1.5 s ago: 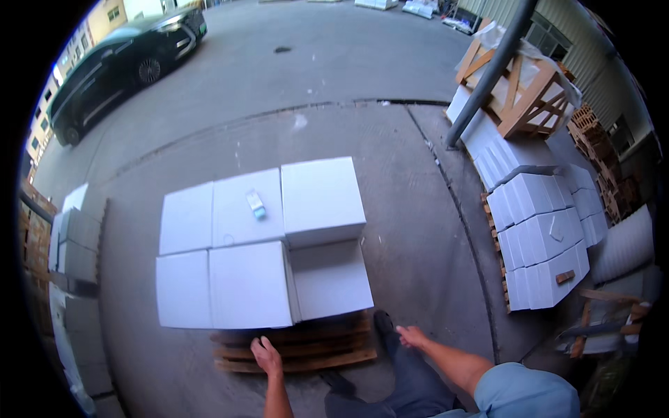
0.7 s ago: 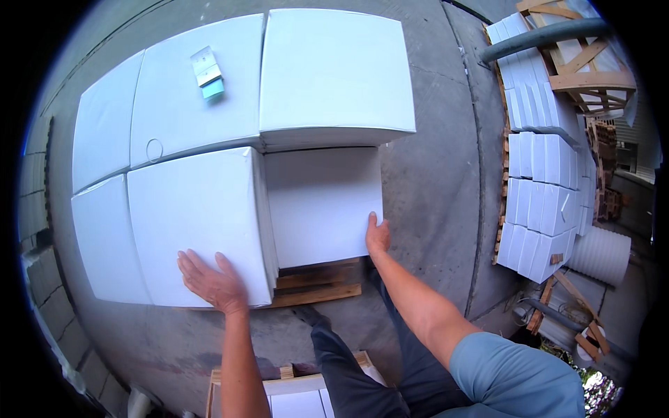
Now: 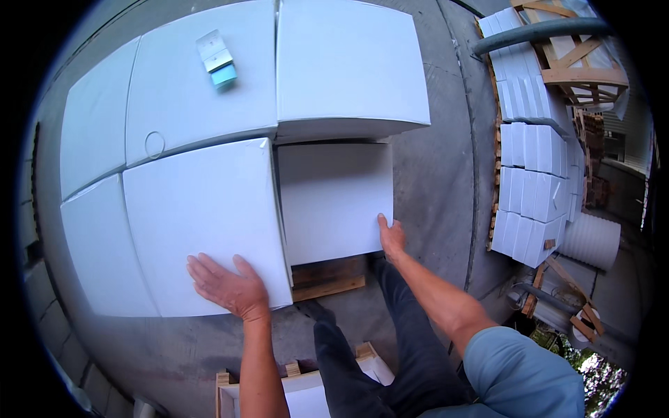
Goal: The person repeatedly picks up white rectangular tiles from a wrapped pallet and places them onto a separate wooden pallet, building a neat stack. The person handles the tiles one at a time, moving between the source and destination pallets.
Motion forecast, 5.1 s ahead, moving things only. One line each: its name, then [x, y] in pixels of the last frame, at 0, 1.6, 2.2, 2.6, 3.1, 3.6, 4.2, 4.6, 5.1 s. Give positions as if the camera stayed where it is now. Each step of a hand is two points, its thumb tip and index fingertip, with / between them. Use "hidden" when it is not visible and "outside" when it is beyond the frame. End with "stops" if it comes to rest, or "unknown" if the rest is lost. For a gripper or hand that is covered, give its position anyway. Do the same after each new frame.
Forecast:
white rectangular tile box: [337, 201] [353, 234] [389, 296] [411, 331] [355, 382] [326, 406] [347, 389] [352, 393] [355, 401]
left hand: [233, 258]/[200, 255] [343, 285]/[346, 278] [366, 320]/[371, 321] [394, 330]/[402, 323] [367, 377]/[374, 363] [361, 394]/[365, 381] [378, 377]/[379, 364] [384, 388]/[377, 380] [387, 396]/[383, 388]
right hand: [381, 218]/[392, 223] [387, 198]/[391, 200] [420, 254]/[430, 247] [435, 293]/[449, 274] [352, 372]/[366, 349] [306, 408]/[308, 394] [326, 398]/[317, 388] [330, 399]/[322, 389] [338, 405]/[328, 396]

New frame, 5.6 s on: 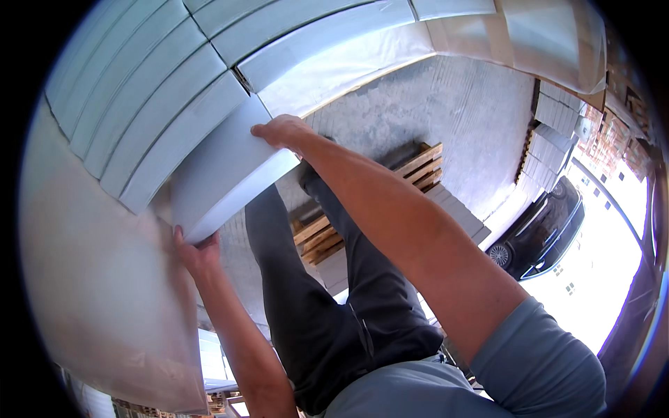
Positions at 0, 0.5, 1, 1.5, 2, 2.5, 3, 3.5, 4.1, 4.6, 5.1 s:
white rectangular tile box: [230, 167] [205, 138] stops
left hand: [177, 224]/[187, 219] [158, 218]/[167, 207] [220, 230]/[221, 227] [200, 170]/[197, 163] [321, 183]/[302, 162] [410, 165]/[395, 150] [413, 197]/[404, 189] [391, 222]/[383, 212] [429, 292]/[431, 285] [419, 288]/[428, 288] [418, 290]/[426, 291]
right hand: [258, 128]/[276, 136] [281, 99]/[267, 124] [402, 217]/[395, 232] [358, 308]/[346, 310] [364, 311]/[353, 311] [324, 325]/[311, 323] [284, 330]/[270, 323] [292, 336]/[284, 330] [313, 317]/[307, 313] [332, 299]/[323, 297] [337, 291]/[324, 292]

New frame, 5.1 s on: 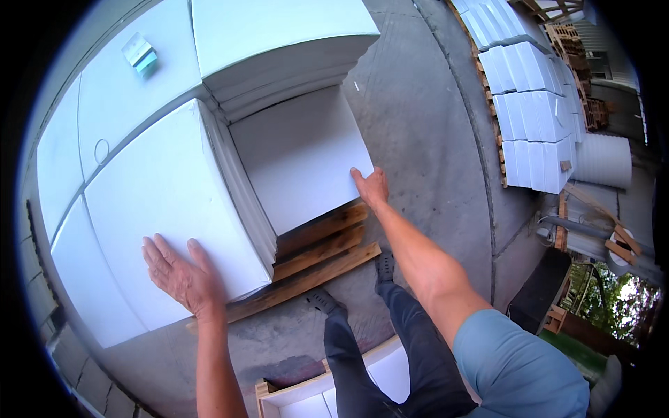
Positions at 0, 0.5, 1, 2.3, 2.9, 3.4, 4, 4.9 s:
white rectangular tile box: [301, 159] [324, 170] [317, 171] [380, 245] [408, 323] [344, 393] [338, 401] [347, 397]
left hand: [187, 244]/[154, 236] [193, 244]/[157, 234] [175, 259]/[151, 250] [382, 289]/[392, 289] [407, 339]/[417, 326] [378, 389]/[380, 372] [373, 395]/[372, 381] [384, 385]/[377, 381]
right hand: [353, 171]/[374, 171] [368, 203]/[381, 202] [356, 118]/[369, 109] [418, 206]/[434, 197] [416, 307]/[437, 280] [320, 416]/[318, 402] outside/[303, 413] [328, 417]/[320, 408]

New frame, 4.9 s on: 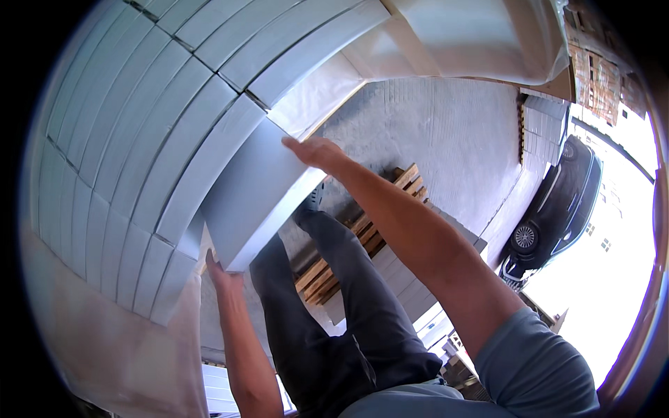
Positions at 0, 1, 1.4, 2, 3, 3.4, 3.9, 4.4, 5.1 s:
white rectangular tile box: [259, 193] [223, 169] stops
left hand: [214, 247]/[223, 239] [237, 323]/[237, 318] [222, 304]/[217, 296] [224, 235]/[216, 230] [348, 296]/[338, 289] [388, 297]/[381, 290] [384, 311]/[377, 305] [342, 318]/[335, 315] [343, 323]/[354, 324]
right hand: [288, 139]/[303, 151] [394, 238]/[391, 250] [409, 292]/[398, 300] [337, 358]/[324, 357] [302, 373]/[293, 369] [296, 367]/[287, 362] [302, 373]/[295, 370] [329, 344]/[325, 343] [339, 318]/[334, 318]

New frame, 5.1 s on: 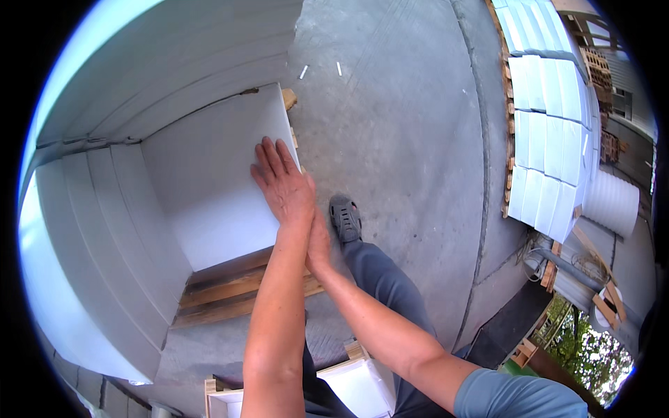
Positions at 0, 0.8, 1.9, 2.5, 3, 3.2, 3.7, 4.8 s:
white rectangular tile box: [219, 178] [236, 188] [277, 202] [363, 297] [366, 376] [329, 405] outside outside
left hand: [302, 172]/[279, 145] [284, 204]/[261, 181] [237, 252]/[241, 251] [316, 330]/[330, 327] [353, 382]/[370, 369] [329, 395]/[344, 381] outside [267, 416]/[264, 404]
right hand: [295, 221]/[309, 204] [304, 238]/[316, 230] [339, 198]/[340, 203] [397, 255]/[420, 246] [374, 359]/[412, 327] [329, 409]/[362, 377] outside outside/[210, 409]

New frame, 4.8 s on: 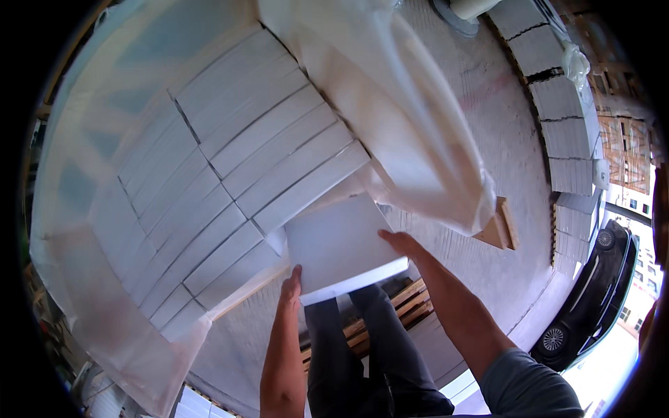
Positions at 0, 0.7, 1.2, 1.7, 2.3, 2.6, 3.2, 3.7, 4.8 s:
white rectangular tile box: [343, 247] [345, 225] [342, 224] [326, 212] [321, 209] stops
left hand: [297, 266]/[302, 276] [299, 253]/[308, 258] [291, 251]/[299, 248] [284, 258]/[288, 247] [292, 359]/[296, 361] [296, 373]/[300, 375] [251, 350]/[251, 346] [247, 285]/[229, 264] [221, 246]/[201, 226]
right hand: [380, 233]/[385, 245] [389, 213]/[383, 221] [382, 201]/[376, 213] [363, 172]/[364, 190] [370, 280]/[370, 262] [422, 86]/[447, 53] [384, 78]/[409, 79] [402, 80]/[428, 86] [406, 84]/[433, 90]

